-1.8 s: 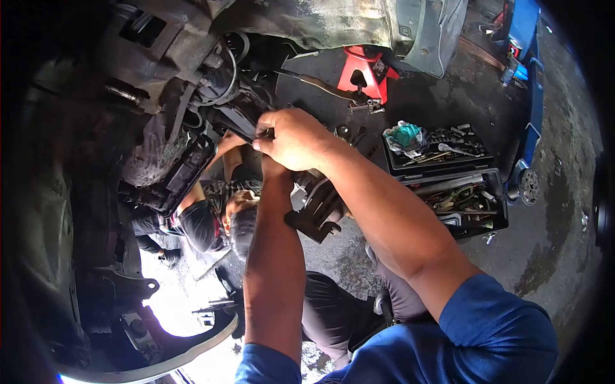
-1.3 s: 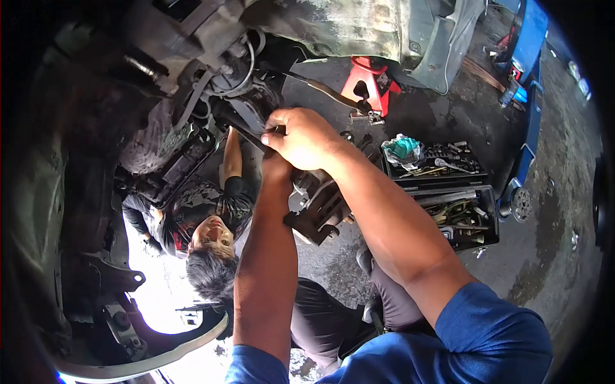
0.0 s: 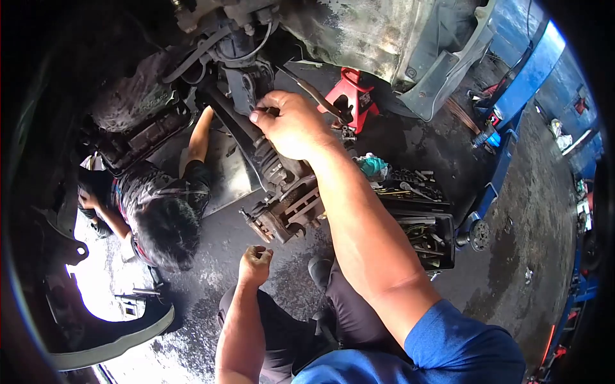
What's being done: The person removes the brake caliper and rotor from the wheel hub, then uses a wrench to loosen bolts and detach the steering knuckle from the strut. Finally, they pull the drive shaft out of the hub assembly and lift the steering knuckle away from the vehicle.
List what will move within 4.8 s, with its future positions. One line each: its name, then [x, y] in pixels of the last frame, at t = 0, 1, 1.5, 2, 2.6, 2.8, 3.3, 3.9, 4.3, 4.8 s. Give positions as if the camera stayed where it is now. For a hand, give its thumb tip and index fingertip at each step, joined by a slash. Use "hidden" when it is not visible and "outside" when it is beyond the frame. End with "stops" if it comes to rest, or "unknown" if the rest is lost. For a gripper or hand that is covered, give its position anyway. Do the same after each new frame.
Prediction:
steering knuckle with hub and brake rotor: [286, 195] [287, 197] [287, 196] [286, 196] [287, 196] [287, 196] [280, 201] [287, 201] [288, 200] [289, 208]

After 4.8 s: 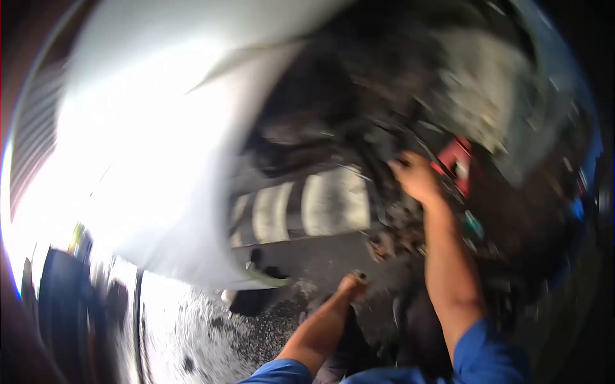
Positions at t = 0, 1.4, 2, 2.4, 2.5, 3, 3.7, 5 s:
left hand: [373, 279]/[366, 281] [339, 262]/[337, 260] [343, 266]/[342, 264] [345, 263]/[342, 265] [346, 262]/[343, 264] [350, 262]/[347, 265] [355, 261]/[351, 264] [361, 236]/[386, 230]

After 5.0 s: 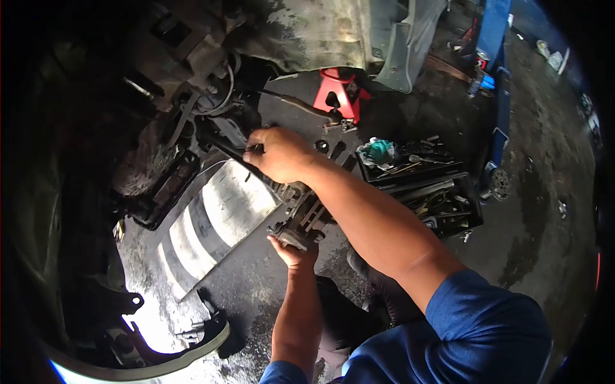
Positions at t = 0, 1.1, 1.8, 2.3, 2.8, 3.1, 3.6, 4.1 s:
steering knuckle with hub and brake rotor: [301, 211] [303, 227] [320, 207] [320, 208] [324, 210] [327, 210] [333, 210] [333, 203]
left hand: [268, 232]/[291, 210] [278, 224]/[288, 212] [276, 229]/[291, 221] [277, 228]/[291, 224] [280, 229]/[292, 225] [283, 227]/[293, 224] [288, 226]/[289, 230] [297, 223]/[302, 225]
right hand: [246, 155]/[253, 149] [250, 153]/[252, 149] [275, 150]/[278, 146] [287, 152]/[290, 145] [299, 162]/[299, 153] [306, 164]/[306, 154] [321, 168]/[322, 157] [325, 158]/[323, 150]

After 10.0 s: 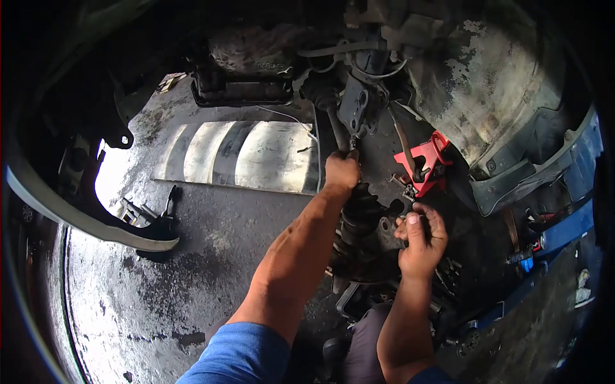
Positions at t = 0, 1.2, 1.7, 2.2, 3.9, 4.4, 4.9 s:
steering knuckle with hub and brake rotor: [370, 245] [357, 249] [347, 250] [351, 256] hidden hidden hidden
left hand: [358, 153]/[358, 152] [354, 160]/[356, 154] [336, 192]/[324, 184] [344, 187]/[331, 177] unknown
right hand: [413, 211]/[415, 202] [360, 218]/[373, 201] [359, 231]/[374, 214] [357, 234]/[370, 217] unknown

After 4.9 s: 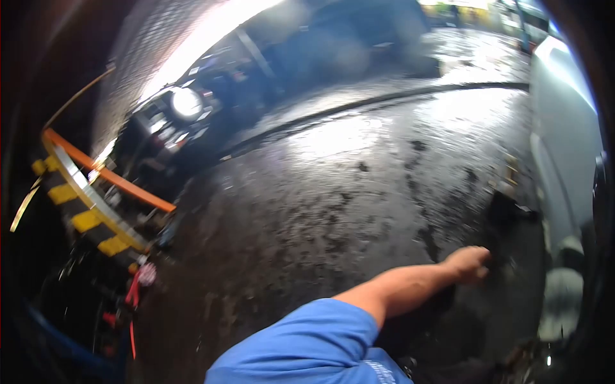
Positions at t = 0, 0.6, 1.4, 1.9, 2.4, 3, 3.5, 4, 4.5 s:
steering knuckle with hub and brake rotor: hidden [528, 382] [522, 380] [530, 379] hidden outside outside outside outside

